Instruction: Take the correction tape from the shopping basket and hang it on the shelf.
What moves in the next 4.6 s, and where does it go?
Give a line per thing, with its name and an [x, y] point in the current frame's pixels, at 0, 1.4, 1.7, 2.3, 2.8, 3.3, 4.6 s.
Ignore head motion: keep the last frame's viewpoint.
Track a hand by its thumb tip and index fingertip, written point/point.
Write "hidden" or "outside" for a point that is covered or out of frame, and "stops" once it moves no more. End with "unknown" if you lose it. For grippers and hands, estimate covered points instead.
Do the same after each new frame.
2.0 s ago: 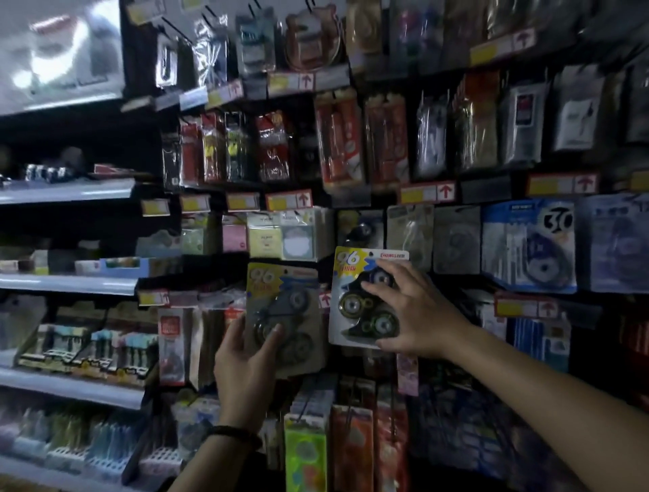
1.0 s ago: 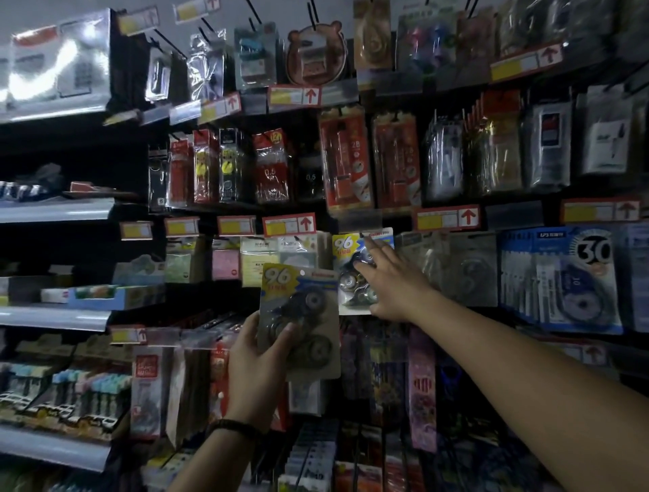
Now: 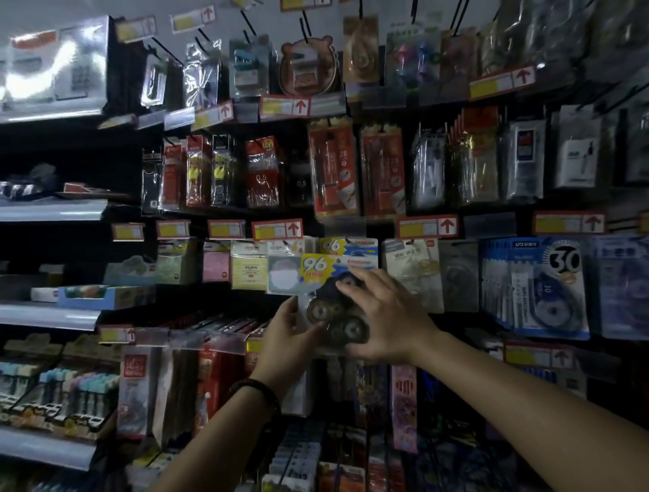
yellow-label 96 correction tape pack: [338, 304] [350, 270] stops
left hand: [325, 321]/[318, 300] outside outside outside outside outside outside
right hand: [342, 348]/[340, 279] [355, 467]/[352, 443] outside outside outside outside outside

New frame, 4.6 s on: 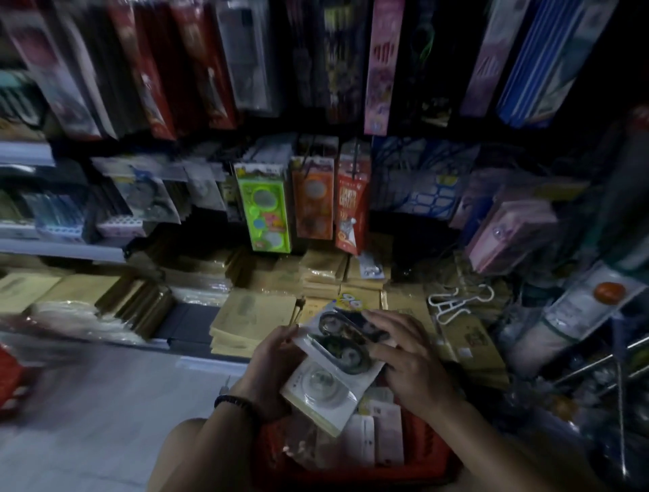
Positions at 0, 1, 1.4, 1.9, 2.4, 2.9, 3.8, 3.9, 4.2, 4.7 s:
yellow-label 96 correction tape pack: [341, 343] [349, 86] outside outside outside outside outside stops
pale cream correction tape pack: [320, 392] [252, 102] outside outside outside outside outside outside outside outside
left hand: [301, 328]/[332, 348] [292, 177]/[288, 115] outside outside outside outside outside outside outside [344, 0]/outside
right hand: [373, 341]/[364, 343] [353, 179]/[354, 14] [345, 9]/outside outside outside outside outside outside outside outside

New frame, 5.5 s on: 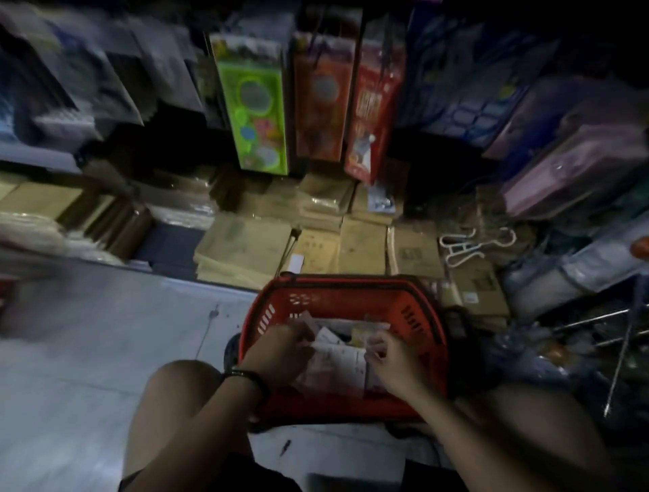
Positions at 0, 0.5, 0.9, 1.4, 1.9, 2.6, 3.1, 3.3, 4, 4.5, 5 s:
yellow-label 96 correction tape pack: hidden hidden hidden [307, 330] [255, 304] [265, 314] [290, 313] [290, 297] outside hidden hidden
yellow-label 96 correction tape pack: hidden hidden hidden hidden hidden [316, 344] [346, 316] [346, 307] outside hidden hidden
left hand: [311, 348]/[312, 340] [320, 356]/[319, 351] [323, 357]/[316, 355] [311, 355]/[300, 321] [255, 312]/[246, 311] [266, 315]/[258, 319] [292, 306]/[300, 297] [317, 311]/[316, 289] outside unknown
right hand: [364, 355]/[365, 346] [351, 366]/[362, 355] [340, 362]/[347, 360] [319, 322]/[312, 326] [289, 342]/[290, 330] [326, 358]/[327, 346] [380, 323]/[376, 301] [382, 307]/[377, 283] [422, 103]/outside unknown

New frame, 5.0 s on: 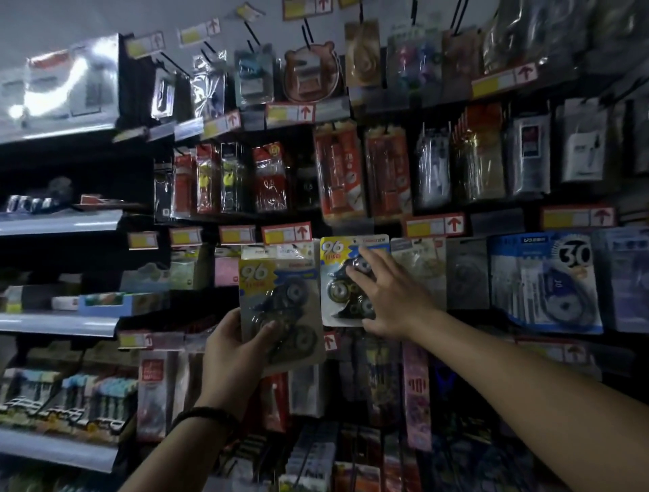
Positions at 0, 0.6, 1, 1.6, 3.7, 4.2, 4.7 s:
yellow-label 96 correction tape pack: [282, 314] [298, 314] [321, 312] [357, 274] hidden hidden hidden
yellow-label 96 correction tape pack: [355, 281] [357, 275] [359, 259] hidden hidden hidden hidden
left hand: [276, 324]/[270, 309] [292, 323]/[285, 308] [313, 315]/[305, 300] [327, 327]/[310, 294] outside unknown
right hand: [362, 320]/[351, 262] [364, 307]/[354, 264] [332, 355]/[323, 283] [356, 313]/[356, 251] outside unknown

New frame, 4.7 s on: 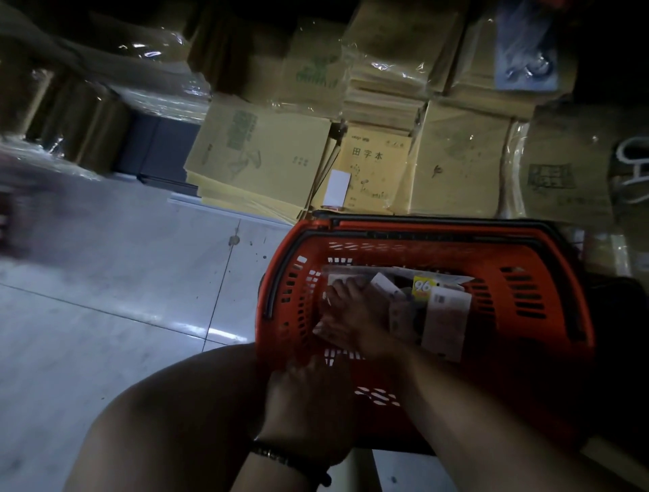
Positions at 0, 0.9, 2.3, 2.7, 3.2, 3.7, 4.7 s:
left hand: [352, 389]/[356, 346] [350, 315]/[350, 311] unknown
right hand: [332, 329]/[346, 309] [425, 366]/[398, 342] unknown

